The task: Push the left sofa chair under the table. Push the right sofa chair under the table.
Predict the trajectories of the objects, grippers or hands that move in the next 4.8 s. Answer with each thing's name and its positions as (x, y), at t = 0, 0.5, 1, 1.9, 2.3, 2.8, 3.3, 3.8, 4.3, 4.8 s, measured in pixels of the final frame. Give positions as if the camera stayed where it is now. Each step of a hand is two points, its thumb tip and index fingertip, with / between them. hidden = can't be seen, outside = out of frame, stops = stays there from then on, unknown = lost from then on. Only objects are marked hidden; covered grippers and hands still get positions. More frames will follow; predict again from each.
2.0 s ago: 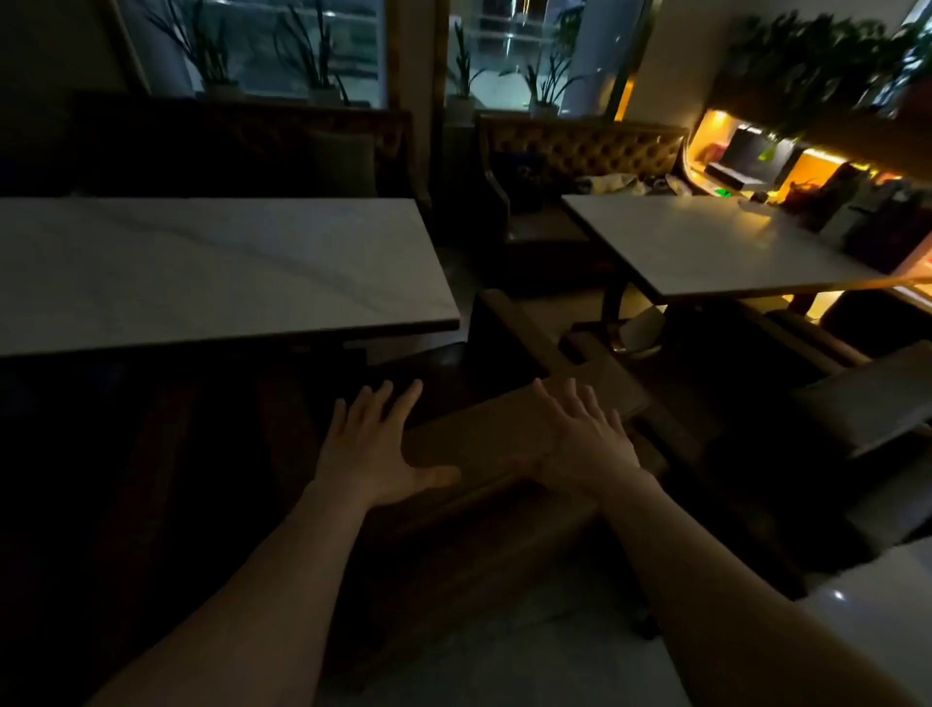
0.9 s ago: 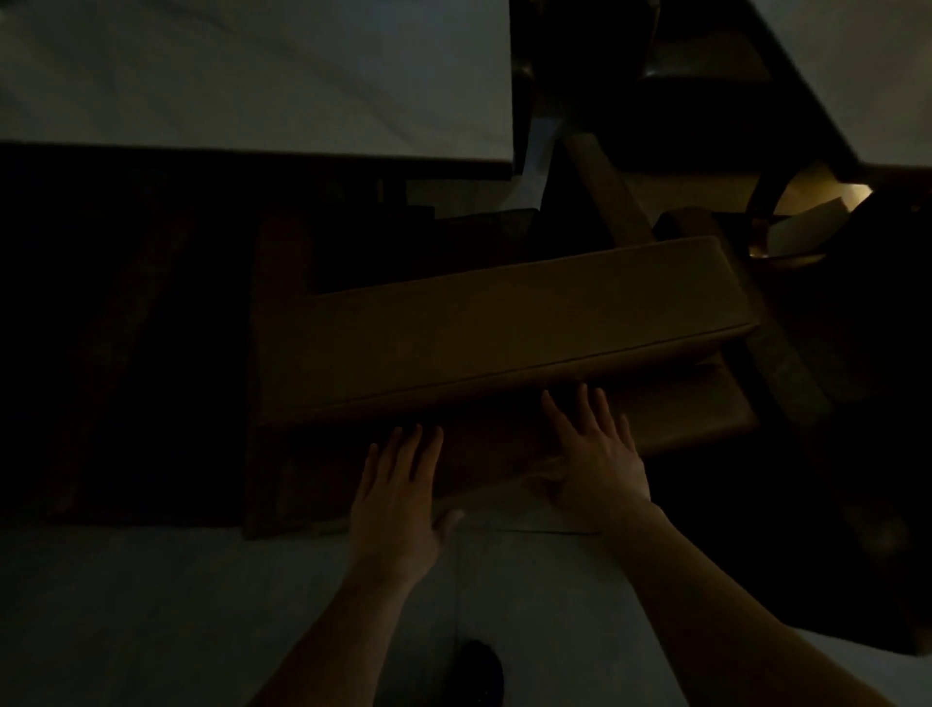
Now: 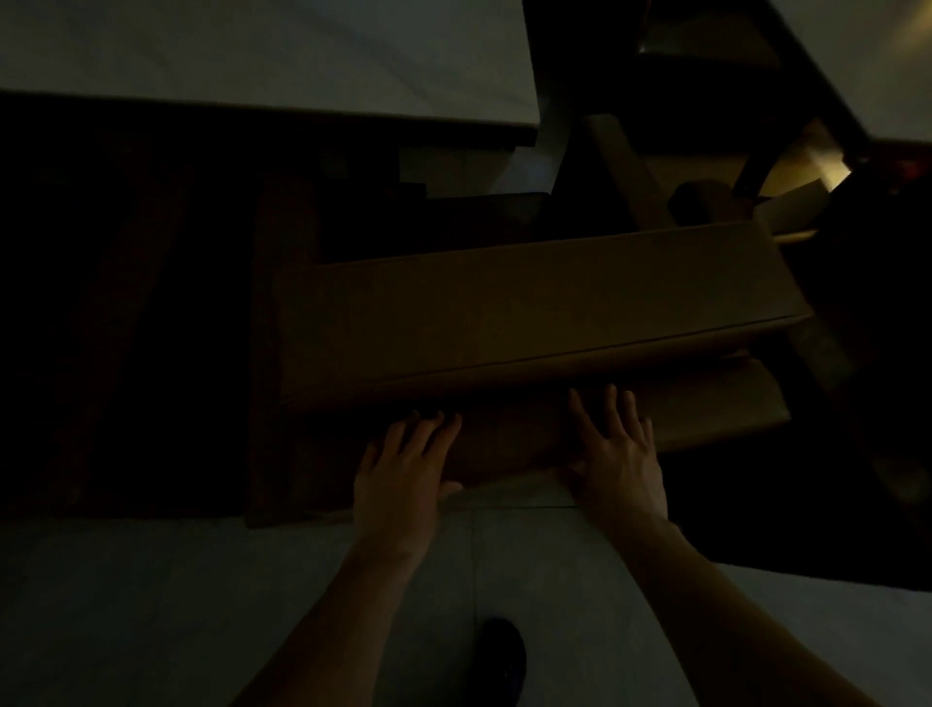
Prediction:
brown leather sofa chair: (539, 309) (509, 331) (508, 338) (481, 290) (459, 297) stops
left hand: (461, 476)/(454, 409) (378, 513)/(378, 441) (368, 520)/(357, 442) (413, 526)/(378, 448) (591, 590)/(529, 466) outside outside outside outside outside
right hand: (549, 457)/(579, 383) (471, 511)/(515, 435) (465, 517)/(508, 438) (533, 521)/(553, 429) (696, 620)/(729, 485) outside outside outside outside outside

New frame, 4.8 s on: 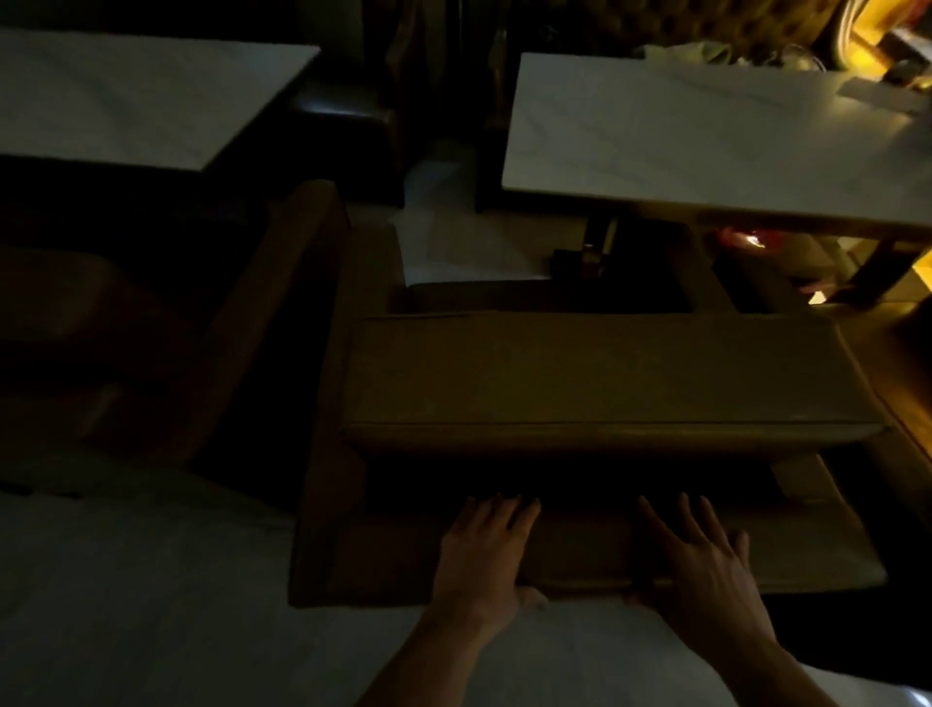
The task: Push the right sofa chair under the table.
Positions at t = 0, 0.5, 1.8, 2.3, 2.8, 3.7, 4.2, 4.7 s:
brown leather sofa chair: (604, 372) (572, 353) outside stops
left hand: (549, 587)/(536, 487) (498, 549)/(496, 457) outside outside outside outside outside outside
right hand: (617, 582)/(646, 482) (563, 550)/(598, 463) outside outside outside outside outside outside

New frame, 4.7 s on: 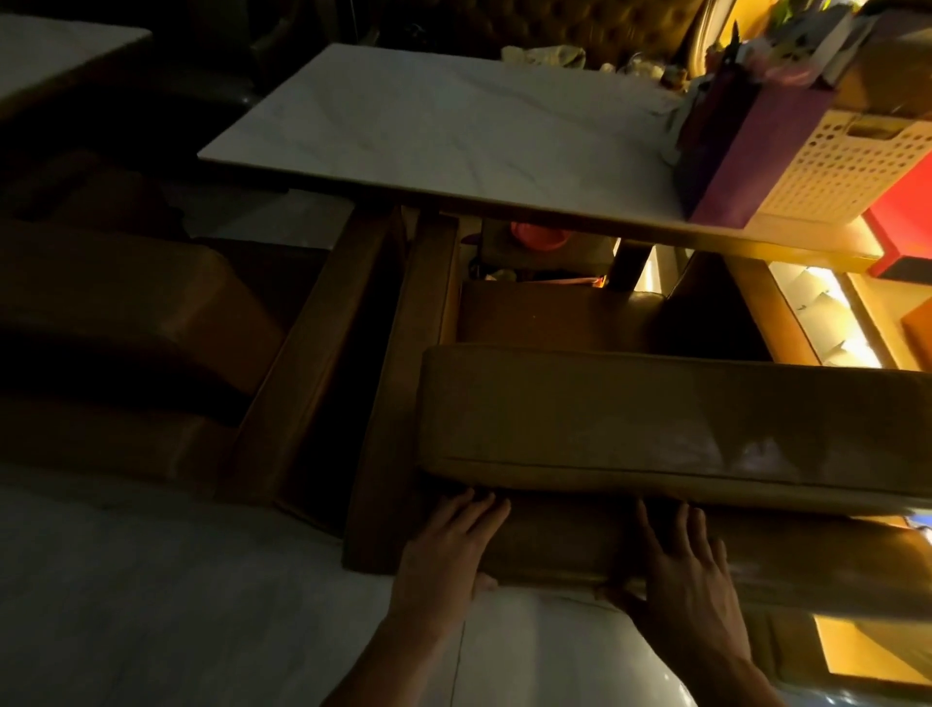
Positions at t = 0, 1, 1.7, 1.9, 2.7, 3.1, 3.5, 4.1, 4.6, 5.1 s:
brown leather sofa chair: (684, 423) (671, 411) (646, 456) (652, 436) (639, 388) (637, 389) (636, 397) (654, 399) (637, 402) (637, 402)
left hand: (503, 572)/(514, 492) (526, 578)/(518, 498) (473, 619)/(480, 536) (472, 587)/(479, 507) (484, 542)/(482, 464) (524, 553)/(507, 475) (520, 554)/(503, 479) (519, 552)/(505, 480) (530, 562)/(503, 484) outside/(511, 537)
right hand: (591, 576)/(648, 489) (666, 598)/(714, 508) (631, 649)/(682, 560) (626, 620)/(676, 536) (621, 578)/(672, 497) (627, 575)/(670, 499) (625, 571)/(669, 497) (633, 578)/(672, 507) (632, 596)/(664, 518) outside/(723, 602)

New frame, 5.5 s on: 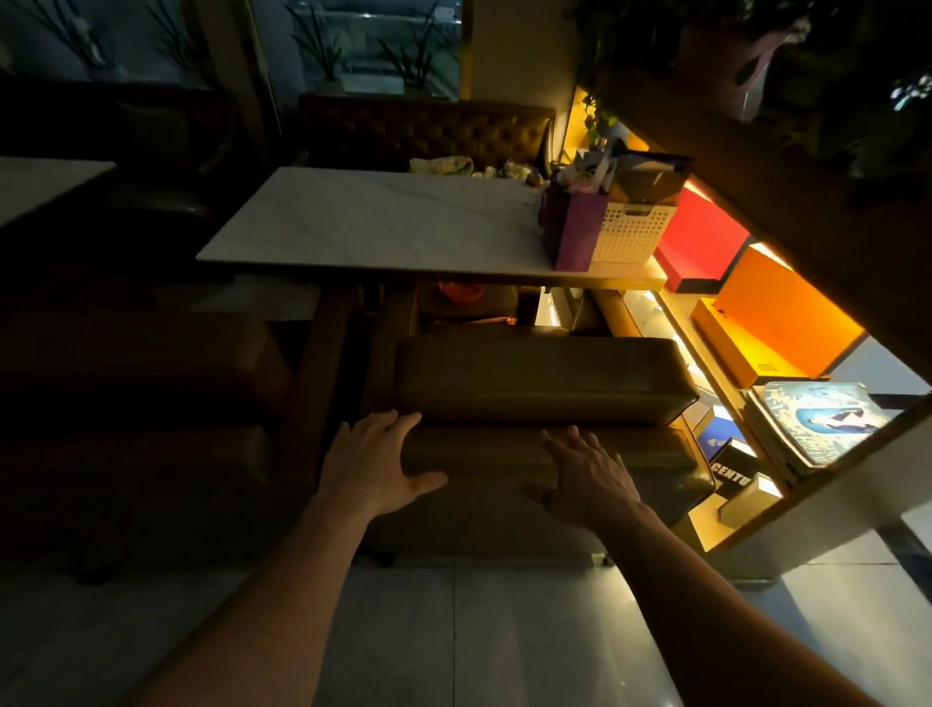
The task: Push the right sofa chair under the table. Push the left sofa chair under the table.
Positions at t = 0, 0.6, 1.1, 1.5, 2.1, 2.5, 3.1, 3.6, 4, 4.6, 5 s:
brown leather sofa chair: (116, 350) (116, 350) (116, 350) (116, 350) (116, 350) (122, 362) (145, 362) (122, 357) (129, 355) stops
left hand: (449, 477)/(419, 408) (96, 497)/(83, 429) outside outside (42, 465)/(48, 412) (62, 459)/(68, 410) (52, 464)/(63, 415) (6, 466)/(25, 414) outside/(6, 410) (2, 459)/(20, 411) outside/(10, 408)
right hand: (520, 486)/(541, 425) (208, 510)/(234, 438) (114, 486)/(138, 429) (93, 465)/(138, 419) (143, 457)/(187, 404) (158, 462)/(194, 408) (146, 465)/(188, 412) (98, 472)/(148, 418) (81, 478)/(112, 420) (98, 469)/(126, 416) (88, 466)/(127, 414)

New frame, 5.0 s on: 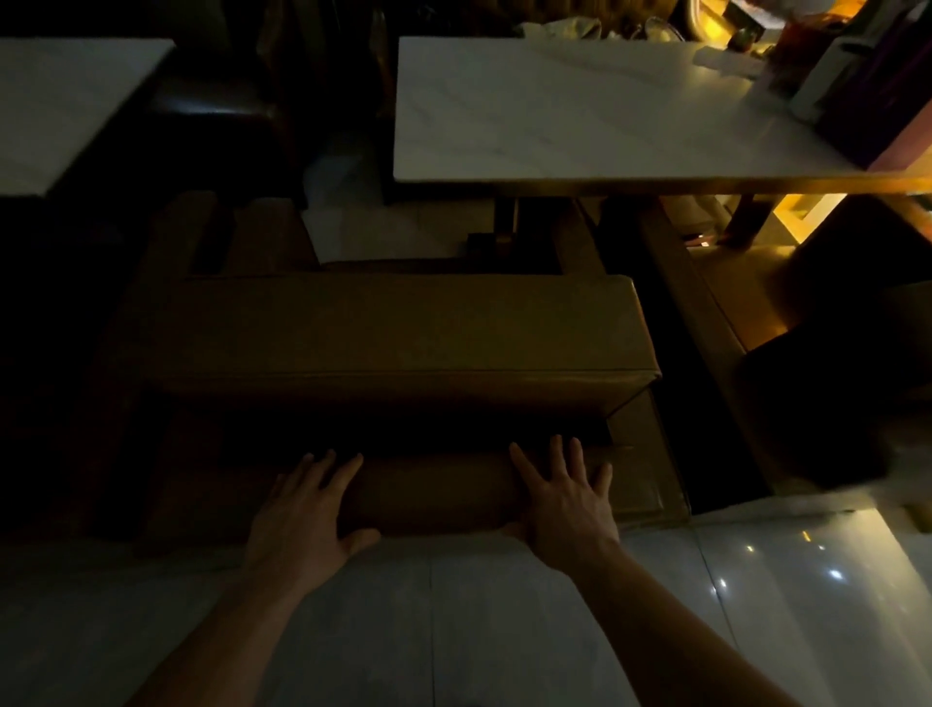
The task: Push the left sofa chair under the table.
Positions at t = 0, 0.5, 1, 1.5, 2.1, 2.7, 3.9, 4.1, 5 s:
brown leather sofa chair: (400, 327) (442, 321) stops
left hand: (384, 522)/(356, 441) (137, 551)/(113, 449) outside outside outside outside outside outside outside
right hand: (501, 518)/(520, 435) (290, 533)/(340, 424) outside outside outside outside outside outside outside

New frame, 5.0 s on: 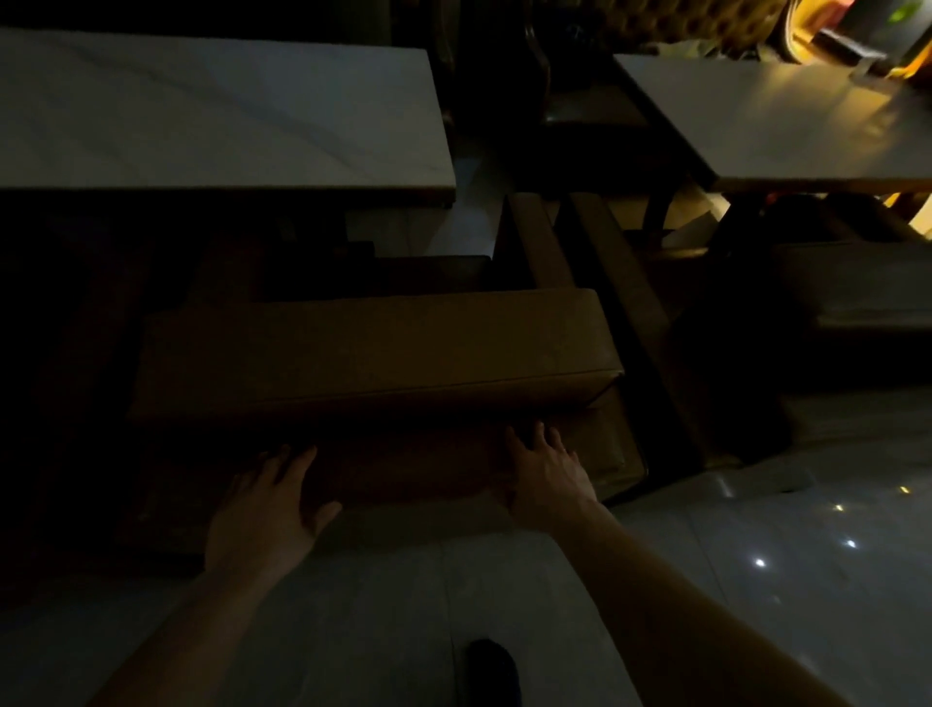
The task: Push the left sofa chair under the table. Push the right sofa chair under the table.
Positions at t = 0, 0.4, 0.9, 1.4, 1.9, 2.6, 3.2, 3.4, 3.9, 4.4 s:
left hand: (339, 492)/(311, 438) (286, 530)/(250, 458) (103, 616)/(68, 546) outside outside outside outside outside outside outside
right hand: (492, 490)/(510, 420) (434, 531)/(456, 450) (293, 583)/(324, 479) (85, 597)/(129, 497) outside outside outside outside outside outside

